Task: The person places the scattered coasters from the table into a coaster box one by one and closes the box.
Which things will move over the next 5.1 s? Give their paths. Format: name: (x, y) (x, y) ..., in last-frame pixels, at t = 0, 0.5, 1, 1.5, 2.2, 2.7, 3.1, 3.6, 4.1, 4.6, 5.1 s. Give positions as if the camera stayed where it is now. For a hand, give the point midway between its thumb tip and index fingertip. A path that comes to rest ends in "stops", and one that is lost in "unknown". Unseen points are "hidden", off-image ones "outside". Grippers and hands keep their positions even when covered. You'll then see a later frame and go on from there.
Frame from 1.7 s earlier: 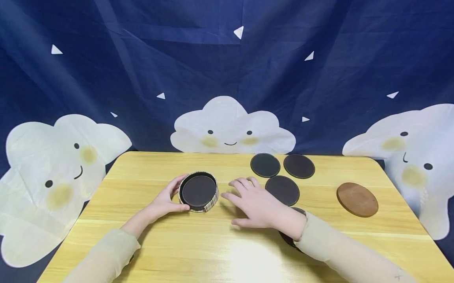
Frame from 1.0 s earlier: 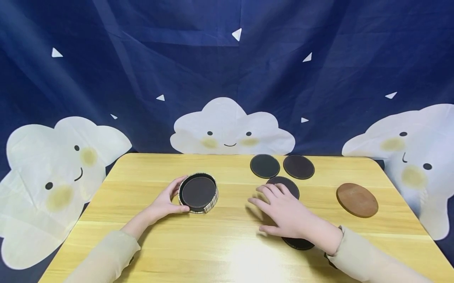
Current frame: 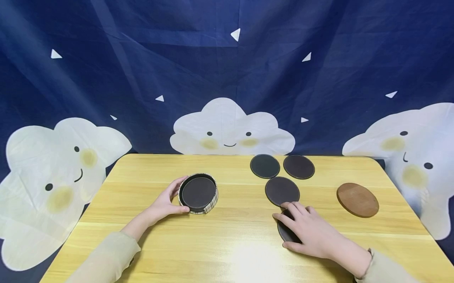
black round coaster: (296, 230) (295, 229) (289, 222) (279, 212) (263, 202) (247, 194) (231, 189) (214, 188) (202, 187) (196, 190) (196, 191)
right hand: (276, 231) (277, 230) (272, 223) (264, 216) (248, 204) (231, 196) (215, 193) (198, 192) (186, 191) (181, 195) (181, 195)

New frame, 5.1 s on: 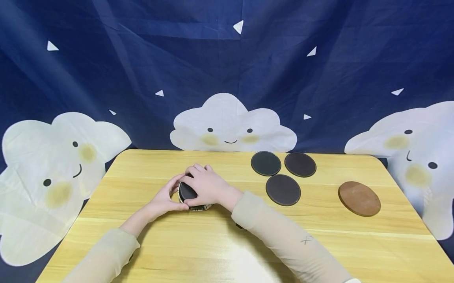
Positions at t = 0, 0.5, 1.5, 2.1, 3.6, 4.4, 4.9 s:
right hand: (181, 193) (181, 192) (193, 194) (210, 191) (256, 191) (269, 192) (269, 193)

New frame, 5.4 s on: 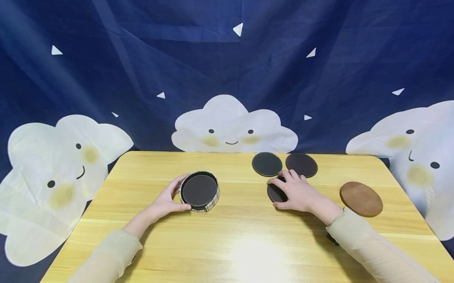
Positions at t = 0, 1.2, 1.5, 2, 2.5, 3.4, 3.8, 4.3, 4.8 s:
dark gray-brown round coaster: (284, 190) (259, 184) (248, 181) (235, 180) (218, 182) (201, 186) stops
right hand: (270, 194) (245, 186) (234, 185) (221, 185) (204, 188) (187, 195) stops

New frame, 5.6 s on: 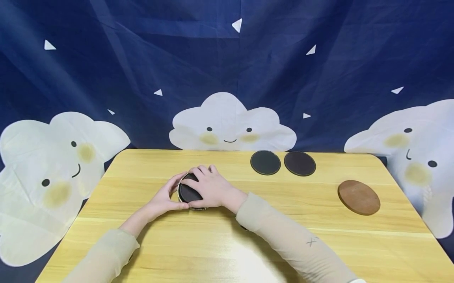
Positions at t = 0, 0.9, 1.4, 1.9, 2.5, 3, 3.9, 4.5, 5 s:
dark green round coaster: (265, 163) (265, 163) (265, 163) (265, 163) (265, 162) (264, 162) (261, 164) (245, 166) (231, 170)
right hand: (182, 195) (204, 180) (225, 171) (240, 169) (249, 164) (249, 165) (247, 168) (230, 171) (216, 176)

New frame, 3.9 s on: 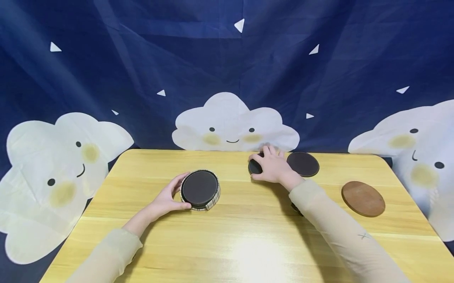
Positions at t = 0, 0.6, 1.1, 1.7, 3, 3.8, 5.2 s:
dark green round coaster: (264, 164) (247, 166) (233, 171) (214, 179) (199, 188) stops
right hand: (249, 168) (232, 171) (219, 176) (200, 184) (185, 196) (187, 195) (224, 177)

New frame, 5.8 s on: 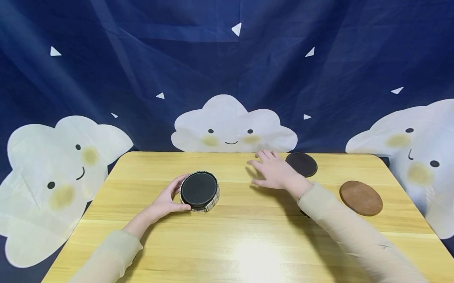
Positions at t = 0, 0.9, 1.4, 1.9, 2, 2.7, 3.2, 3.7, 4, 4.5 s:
dark brown round coaster: (302, 165) (302, 165) (301, 164) (301, 163) (301, 163) (300, 164) (299, 165) (292, 164) (284, 165) (268, 165)
right hand: (248, 173) (281, 170) (282, 164) (283, 162) (283, 162) (285, 162) (283, 163) (277, 164) (270, 164) (254, 168)

